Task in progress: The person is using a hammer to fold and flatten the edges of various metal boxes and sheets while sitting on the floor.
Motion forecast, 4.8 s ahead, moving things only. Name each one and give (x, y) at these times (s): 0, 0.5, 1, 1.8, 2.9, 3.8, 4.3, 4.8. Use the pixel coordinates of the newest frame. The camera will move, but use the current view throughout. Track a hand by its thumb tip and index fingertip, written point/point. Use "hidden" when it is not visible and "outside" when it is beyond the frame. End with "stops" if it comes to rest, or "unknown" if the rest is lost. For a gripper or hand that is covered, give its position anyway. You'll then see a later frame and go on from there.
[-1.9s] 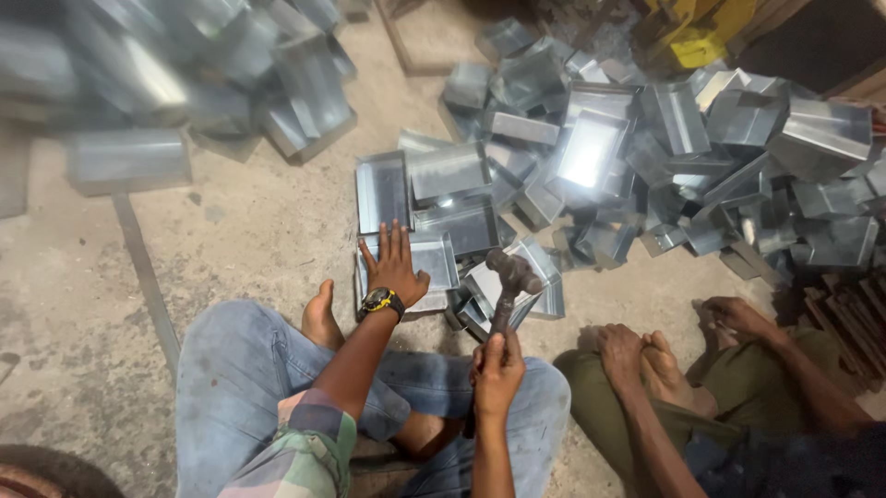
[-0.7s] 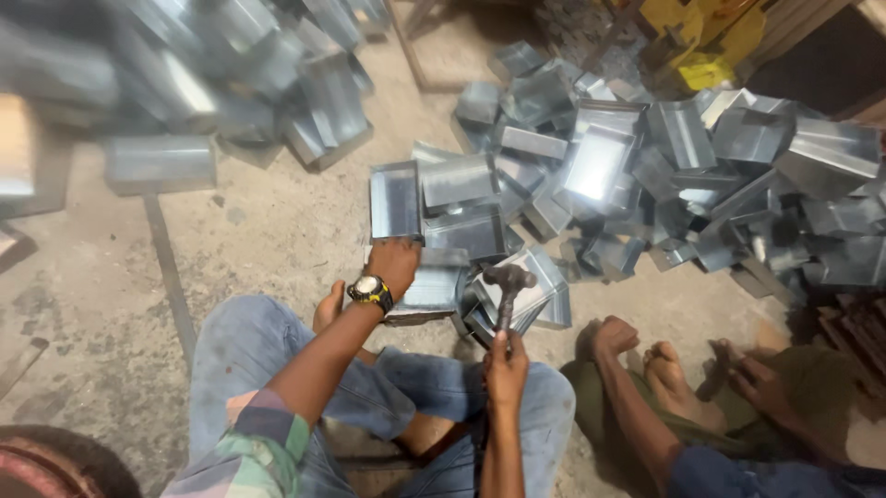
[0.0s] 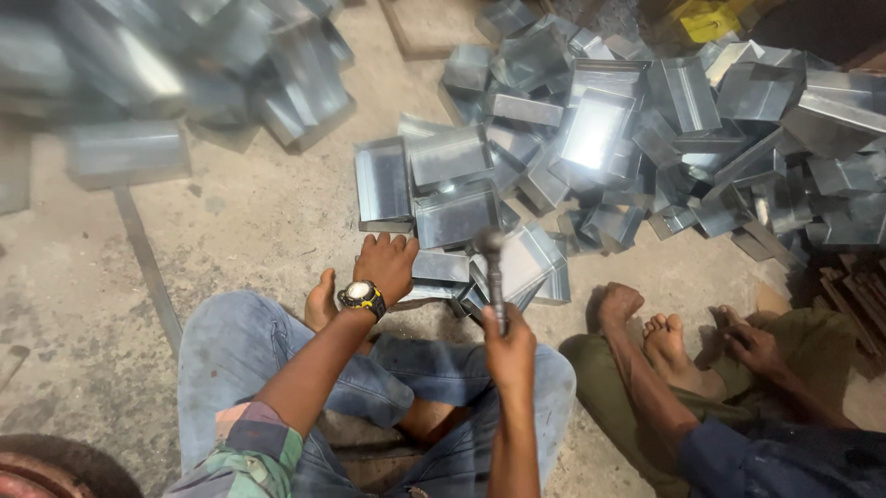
ball-peen hammer: (496, 284) (505, 280) (512, 288) (423, 279) (512, 293) (542, 293) (509, 283) (464, 287)
folded sheet-metal tray: (419, 270) (416, 266) (415, 269) (427, 267) (412, 267) (394, 267) stops
left hand: (402, 262)/(406, 245) (398, 254)/(403, 237) (362, 278)/(356, 252) (383, 286)/(373, 262) (387, 267)/(388, 231) (397, 262)/(400, 253) (399, 260)/(402, 249) (403, 262)/(407, 241)
right hand: (485, 305)/(491, 309) (499, 313)/(488, 317) (496, 309)/(484, 313) (415, 315)/(418, 314) (519, 333)/(517, 317) (526, 309)/(525, 284) (503, 316)/(489, 299) (471, 317)/(461, 308)

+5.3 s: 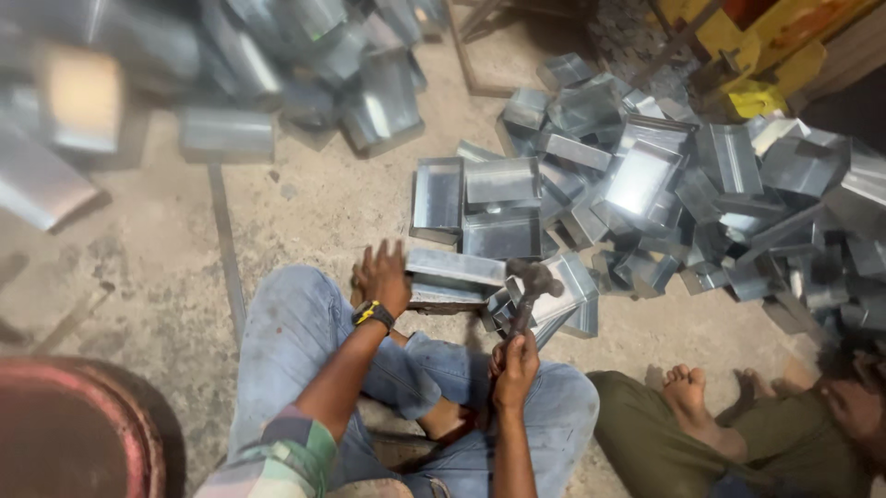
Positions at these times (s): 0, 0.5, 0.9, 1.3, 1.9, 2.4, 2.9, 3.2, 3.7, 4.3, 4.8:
ball-peen hammer: (526, 304) (458, 267) (470, 285) (494, 289) (541, 307) (490, 318) (490, 313) (492, 315) (525, 315) (598, 302) (534, 303)
folded sheet-metal tray: (454, 275) (480, 277) (482, 272) (464, 267) hidden hidden hidden hidden hidden hidden hidden
folded sheet-metal tray: (438, 196) (438, 196) (438, 196) (438, 196) (438, 196) (438, 196) (437, 196) (460, 204) (438, 260) (448, 255) (447, 255)
left hand: (408, 281)/(400, 242) (432, 284)/(428, 262) (434, 284)/(430, 269) (428, 279)/(418, 273) (301, 35)/(253, 31) (465, 240)/(460, 218) (464, 225)/(454, 223) (458, 225)/(454, 225) (438, 297)/(434, 269) (448, 257)/(441, 219) (449, 270)/(439, 225)
right hand: (522, 333)/(510, 326) (464, 293)/(474, 282) (471, 323)/(489, 298) (487, 328)/(499, 307) (523, 337)/(537, 323) (485, 343)/(492, 328) (486, 340)/(491, 327) (487, 340)/(491, 329) (516, 338)/(528, 327) (554, 345)/(587, 324) (518, 340)/(535, 323)

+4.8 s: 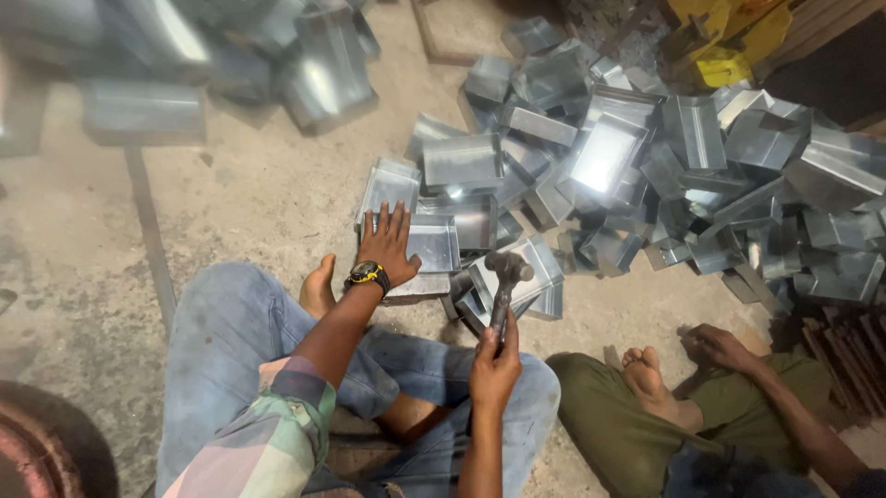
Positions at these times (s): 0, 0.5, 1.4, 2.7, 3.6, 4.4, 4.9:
ball-peen hammer: (504, 293) (563, 276) (487, 264) (504, 276) (500, 276) (668, 324) (501, 293)
folded sheet-metal tray: (413, 243) (411, 259) (421, 264) (420, 242) (414, 268) stops
left hand: (415, 260)/(403, 211) (411, 286)/(406, 229) (423, 291)/(418, 238) (440, 260)/(425, 207) (427, 272)/(428, 236) (426, 265)/(424, 247) (422, 271)/(424, 251)
right hand: (488, 333)/(506, 313) (523, 321)/(564, 298) (481, 287)/(497, 268) (490, 315)/(511, 290) (493, 306)/(507, 284) (591, 351)/(637, 328) (495, 321)/(505, 305)

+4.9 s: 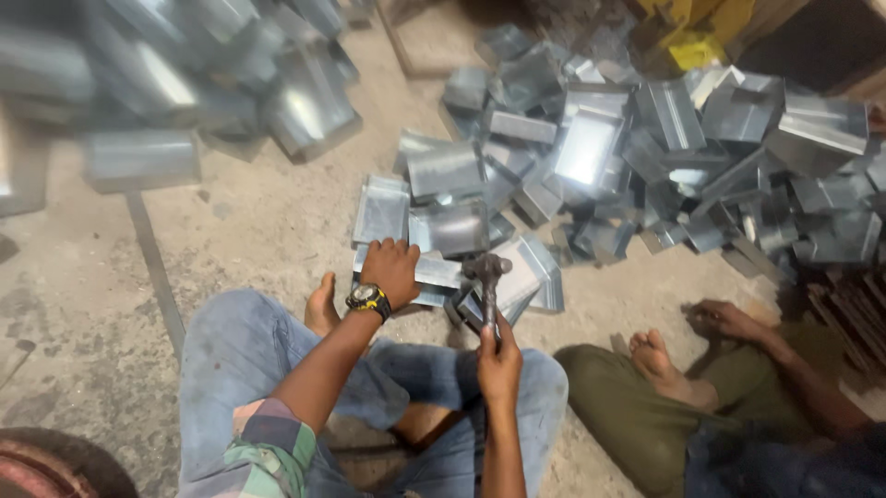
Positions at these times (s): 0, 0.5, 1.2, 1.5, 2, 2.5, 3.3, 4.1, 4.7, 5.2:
ball-peen hammer: (489, 293) (637, 313) (519, 296) (590, 279) (503, 267) (488, 276) (430, 284) (507, 279) (480, 282) (430, 287)
folded sheet-metal tray: (408, 275) (409, 269) (442, 264) (447, 247) (451, 258) (430, 301) (412, 320) (391, 267) (438, 272) (435, 271)
left hand: (410, 279)/(410, 259) (410, 270)/(409, 257) (412, 275)/(408, 248) (413, 287)/(405, 261) (415, 282)/(410, 263) (405, 288)/(400, 301) (390, 299)/(386, 319) (394, 267)/(396, 246) (388, 276)/(383, 270) (381, 276)/(378, 267)
right hand: (485, 321)/(495, 305) (575, 347)/(609, 321) (507, 335)/(512, 309) (543, 340)/(552, 300) (493, 316)/(504, 287) (481, 322)/(489, 298) (419, 322)/(429, 300) (496, 336)/(507, 313) (450, 321)/(474, 289) (421, 332)/(438, 295)

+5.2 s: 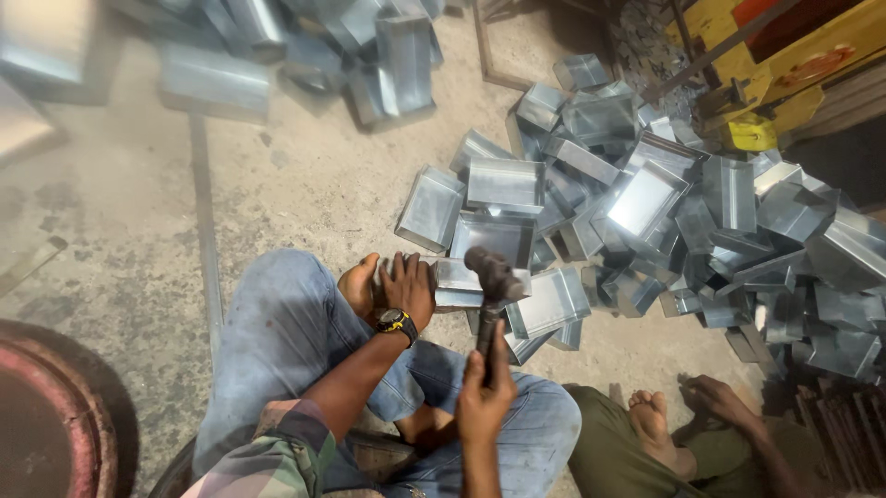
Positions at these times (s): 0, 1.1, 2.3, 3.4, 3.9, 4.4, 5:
ball-peen hammer: (491, 304) (571, 311) (603, 337) (526, 322) (646, 384) (556, 319) (520, 299)
folded sheet-metal tray: (478, 284) (461, 269) (452, 272) (452, 272) (447, 269) (461, 275) (461, 269)
left hand: (424, 275)/(422, 264) (466, 256)/(465, 255) (453, 273)/(458, 257) (455, 268)/(461, 255) (397, 265)/(390, 235) (411, 266)/(408, 248) (407, 269)/(410, 250)
right hand: (473, 345)/(498, 314) (550, 364)/(575, 336) (578, 380)/(608, 354) (511, 354)/(527, 331) (571, 406)/(606, 398) (514, 344)/(552, 326) (514, 332)/(540, 313)

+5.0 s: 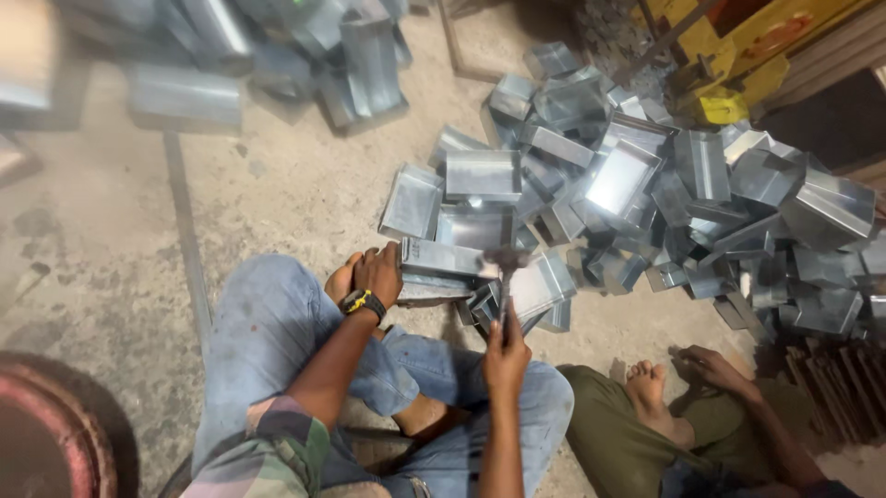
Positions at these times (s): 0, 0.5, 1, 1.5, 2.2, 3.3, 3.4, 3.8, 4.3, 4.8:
ball-peen hammer: (505, 288) (635, 332) (488, 274) (478, 303) (515, 314) (516, 312) (514, 315) (506, 315) (503, 306) (538, 303)
folded sheet-metal tray: (448, 266) (463, 273) (462, 265) (463, 273) outside hidden hidden hidden hidden hidden
folded sheet-metal tray: (411, 202) (411, 202) (411, 202) (411, 202) (411, 202) (411, 202) (410, 203) (405, 203) (415, 269) (434, 254)
left hand: (396, 271)/(397, 251) (410, 280)/(408, 259) (412, 267)/(406, 255) (409, 276)/(406, 260) outside (391, 228)/(378, 212) (403, 230)/(408, 207) (395, 217)/(394, 220) (478, 287)/(465, 282) (447, 263)/(439, 217)
right hand: (503, 321)/(526, 300) (562, 373)/(626, 353) (488, 327)/(498, 289) (476, 345)/(492, 319) (501, 336)/(522, 317) (500, 348)/(518, 332) (500, 349)/(516, 333) (497, 349)/(509, 334) (494, 346)/(506, 332) (518, 351)/(540, 329)

